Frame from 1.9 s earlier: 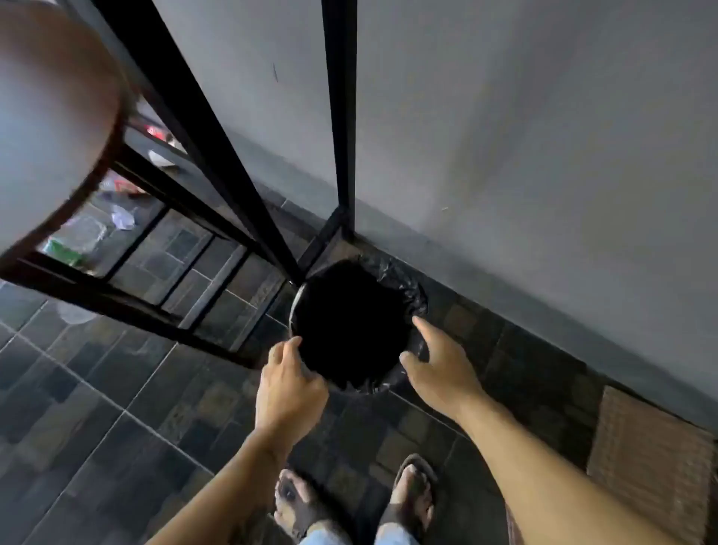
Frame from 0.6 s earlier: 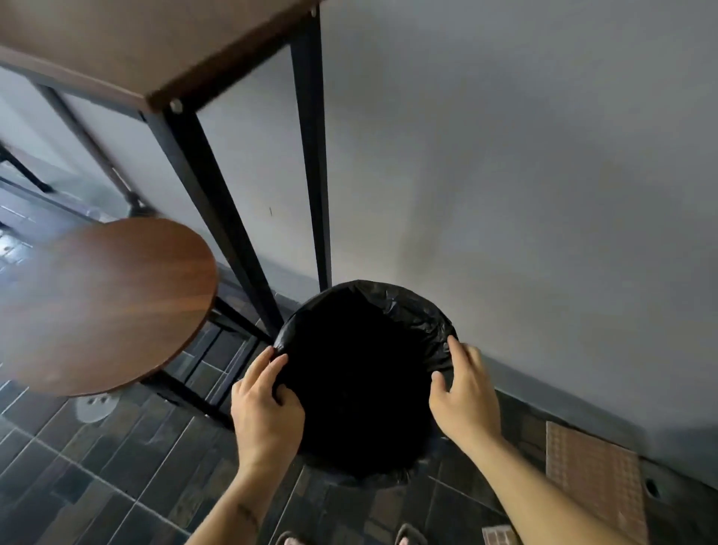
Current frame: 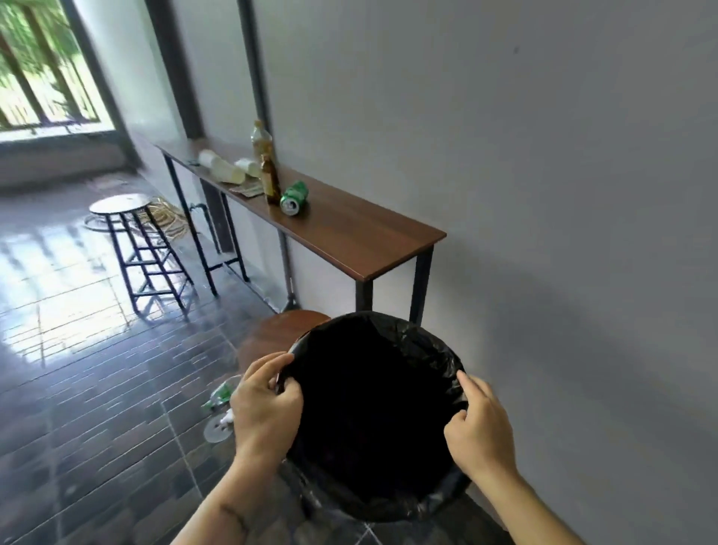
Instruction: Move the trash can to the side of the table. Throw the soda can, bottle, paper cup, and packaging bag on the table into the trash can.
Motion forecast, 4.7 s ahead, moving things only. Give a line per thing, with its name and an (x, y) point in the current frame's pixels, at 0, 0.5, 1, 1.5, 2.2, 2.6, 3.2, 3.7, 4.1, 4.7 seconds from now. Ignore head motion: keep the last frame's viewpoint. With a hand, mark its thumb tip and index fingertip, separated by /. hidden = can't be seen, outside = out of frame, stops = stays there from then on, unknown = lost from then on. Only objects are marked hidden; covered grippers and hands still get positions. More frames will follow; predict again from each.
trash can with black liner: (374, 416) (181, 401) (48, 349) (96, 274) (189, 250) (212, 247) (217, 250) (210, 247) (220, 240) (219, 239)
green soda can: (294, 198) (294, 198) (294, 198) (294, 198) (294, 198) (290, 194) (244, 223) (286, 297) (307, 332) (307, 332)
small brown glass bottle: (270, 180) (270, 180) (270, 180) (270, 180) (270, 180) (270, 180) (270, 180) (270, 180) (269, 179) (227, 228)
left hand: (289, 378)/(298, 355) (54, 416)/(74, 357) outside (19, 268)/(32, 240) (154, 235)/(170, 221) (179, 231)/(196, 216) (194, 235)/(210, 221) (188, 229)/(207, 215) (189, 226)/(205, 212) (189, 223)/(204, 208)
right hand: (467, 417)/(460, 370) (270, 369)/(261, 332) (135, 317)/(137, 289) (162, 256)/(162, 238) (243, 209)/(258, 194) (272, 201)/(283, 182) (226, 233)/(235, 215) (214, 231)/(227, 217) (245, 176)/(256, 150) (206, 222)/(212, 200)

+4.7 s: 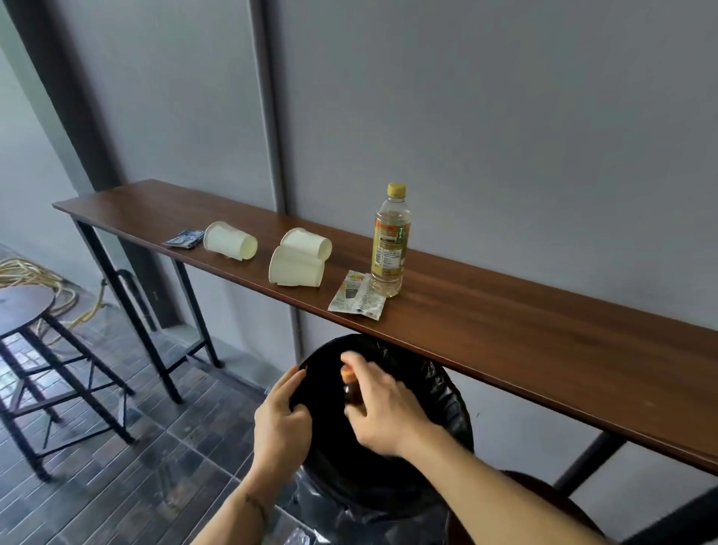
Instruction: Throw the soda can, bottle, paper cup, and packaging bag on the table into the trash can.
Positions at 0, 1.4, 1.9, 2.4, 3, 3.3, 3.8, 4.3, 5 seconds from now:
trash can with black liner: (379, 433) (300, 393) (303, 392) (286, 396) (270, 397) (251, 397) (245, 389) (248, 370) (251, 361)
plastic bottle with yellow cap: (390, 240) (347, 248) (285, 371) hidden hidden hidden (231, 388) (231, 388) hidden
silver-white packet: (359, 296) (359, 296) (359, 296) (359, 296) (280, 387) hidden hidden hidden hidden
cream paper cup: (296, 269) (296, 269) (296, 269) (296, 269) (296, 269) (296, 269) (296, 269) (278, 266) (290, 413)
left hand: (296, 413)/(308, 367) (237, 373)/(256, 335) (241, 361)/(258, 325) (231, 373)/(252, 333) (213, 372)/(232, 328) (198, 377)/(214, 329) (181, 371)/(198, 327) (186, 361)/(191, 320) (192, 349)/(190, 315)
right hand: (347, 407)/(341, 355) (336, 277)/(362, 256) (281, 402)/(312, 377) (342, 329)/(353, 296) (293, 413)/(285, 378) (271, 378)/(278, 328) (288, 296)/(296, 258) (294, 282)/(294, 254) (261, 285)/(259, 263)

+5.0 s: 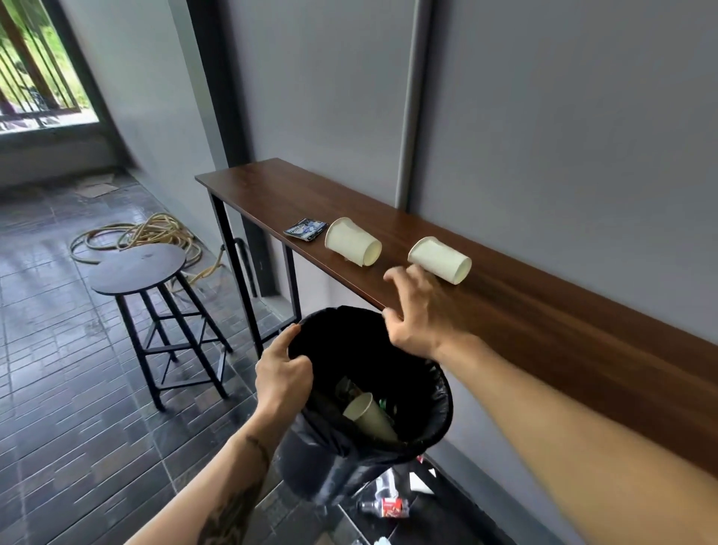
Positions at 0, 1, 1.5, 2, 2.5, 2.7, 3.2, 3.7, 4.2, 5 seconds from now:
trash can with black liner: (361, 396) (347, 394) (330, 365) (307, 354) (291, 340) (286, 335) (279, 334) (277, 334) (275, 344) (260, 356)
cream paper cup: (440, 260) (343, 317) (242, 302) stops
cream paper cup: (352, 242) (352, 242) (343, 237) (331, 229) (222, 306) stops
small blue packet: (305, 229) (305, 229) (305, 229) (305, 229) (305, 229) (305, 229) (305, 229) (308, 232) (304, 234) (261, 361)
left hand: (302, 369)/(303, 324) (297, 347)/(300, 306) (275, 334)/(281, 296) (257, 322)/(271, 286) (241, 309)/(255, 275) (233, 308)/(250, 274) (230, 307)/(245, 275) (227, 308)/(242, 275) (224, 319)/(237, 283) (215, 329)/(229, 292)
right hand: (388, 310)/(388, 280) (365, 341)/(358, 313) (347, 276)/(349, 257) (351, 251)/(359, 229) (290, 299)/(299, 274) (305, 254)/(309, 233) (302, 254)/(306, 230) (307, 252)/(303, 239) (308, 246)/(309, 242) (273, 356)/(269, 349)

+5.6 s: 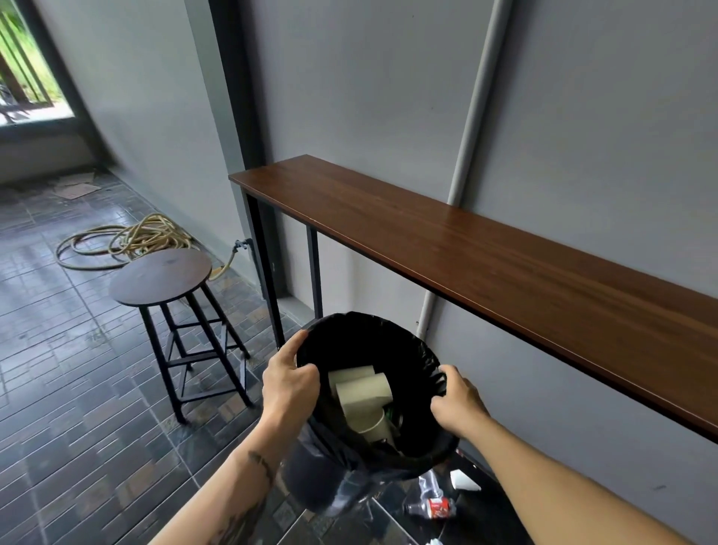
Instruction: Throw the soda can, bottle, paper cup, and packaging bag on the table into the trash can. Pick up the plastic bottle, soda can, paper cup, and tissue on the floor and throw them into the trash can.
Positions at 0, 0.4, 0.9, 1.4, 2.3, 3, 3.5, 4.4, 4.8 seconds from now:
trash can with black liner: (370, 405) (370, 433) (380, 474) (350, 488) (330, 488) (340, 475) stops
clear bottle with green label: hidden outside outside outside outside outside outside (354, 481) (354, 481)
left hand: (306, 381)/(309, 330) (288, 455)/(283, 395) (287, 520)/(285, 440) (281, 499)/(282, 449) (296, 504)/(289, 476) (303, 504)/(293, 478) (310, 494)/(300, 472) (333, 486)/(336, 462) (408, 514)/(421, 497)
right hand: (439, 401)/(439, 371) (471, 422)/(463, 369) (483, 465)/(467, 412) (415, 469)/(412, 445) outside/(382, 526) outside outside/(402, 536) (379, 476)/(384, 471) (433, 541)/(439, 537)

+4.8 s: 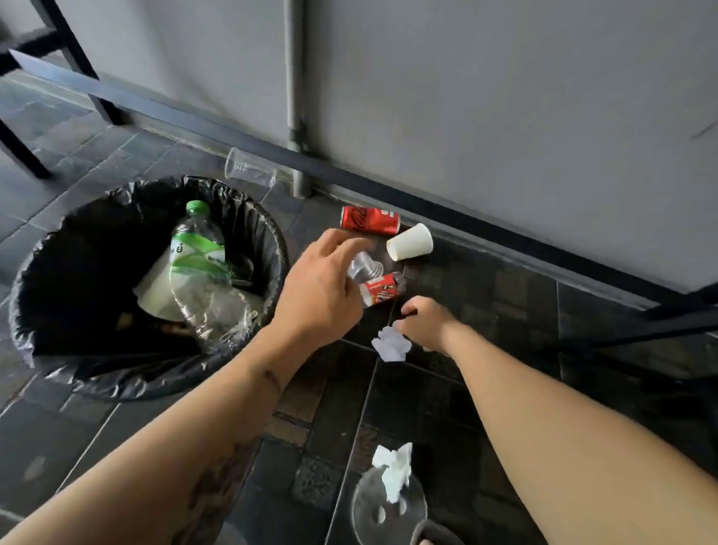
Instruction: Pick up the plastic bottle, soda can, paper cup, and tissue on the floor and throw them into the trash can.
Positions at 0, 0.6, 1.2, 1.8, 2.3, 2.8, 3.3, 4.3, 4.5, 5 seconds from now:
trash can with black liner: (148, 287) (148, 287) (148, 287) (148, 287) (148, 287) (148, 287) (148, 287) (148, 287) (195, 291) (104, 276)
crumpled bluish-white tissue: (390, 344) (385, 356) (390, 387) (389, 436) (435, 328) (452, 323) (432, 240) (240, 281) (27, 284) (27, 284)
white tissue: (394, 469) (394, 469) (394, 469) (413, 410) (429, 363) (443, 358) (428, 286) hidden hidden hidden
small clear bottle with red label: (379, 290) (379, 290) (374, 299) (384, 315) (382, 252) (384, 269) (390, 215) (187, 272) (42, 323) (42, 323)
crushed clear plastic cup: (365, 267) (365, 267) (365, 267) (365, 267) (365, 267) (355, 254) (368, 232) (131, 291) outside outside
left hand: (341, 281)/(363, 244) (338, 327)/(350, 293) (338, 345)/(349, 307) (362, 339)/(358, 313) (366, 287)/(358, 267) (362, 295)/(363, 262) (390, 254)/(379, 217) (112, 304)/(89, 261) (95, 325)/(70, 280) outside
right hand: (392, 323)/(398, 315) (395, 389)/(395, 346) (392, 404)/(391, 376) (388, 461)/(395, 421) (434, 342)/(430, 317) (450, 341)/(445, 312) (420, 259)/(414, 232) (248, 254)/(265, 219) (252, 265)/(275, 225) (168, 264)/(161, 200)

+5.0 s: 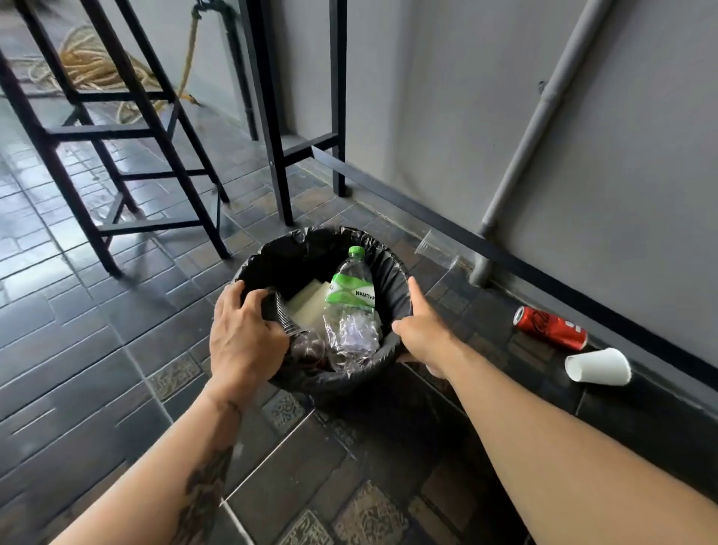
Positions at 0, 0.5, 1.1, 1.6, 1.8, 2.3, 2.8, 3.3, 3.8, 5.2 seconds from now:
trash can with black liner: (320, 312) (301, 311) stops
red cola can: (550, 328) (550, 328) (550, 328) (550, 328) (550, 328) (553, 333) (497, 323) (429, 186) (299, 237) (306, 258)
white paper cup: (598, 366) (598, 366) (598, 366) (598, 366) (598, 366) (613, 373) (542, 370) (437, 263) (346, 282) (330, 299)
left hand: (267, 327)/(262, 297) (274, 318)/(269, 291) (520, 339)/(521, 327) (543, 341)/(540, 329) (533, 334)/(538, 315) (525, 344)/(543, 319) (485, 344)/(484, 314) (436, 226)/(419, 201) (314, 268)/(288, 242) (430, 267)/(421, 259)
right hand: (404, 327)/(410, 274) (431, 342)/(448, 297) (568, 383)/(574, 342) (586, 403)/(581, 365) (592, 397)/(578, 354) (598, 399)/(582, 364) (552, 380)/(542, 345) (439, 244)/(445, 231) (355, 241)/(358, 226) (461, 309)/(458, 287)

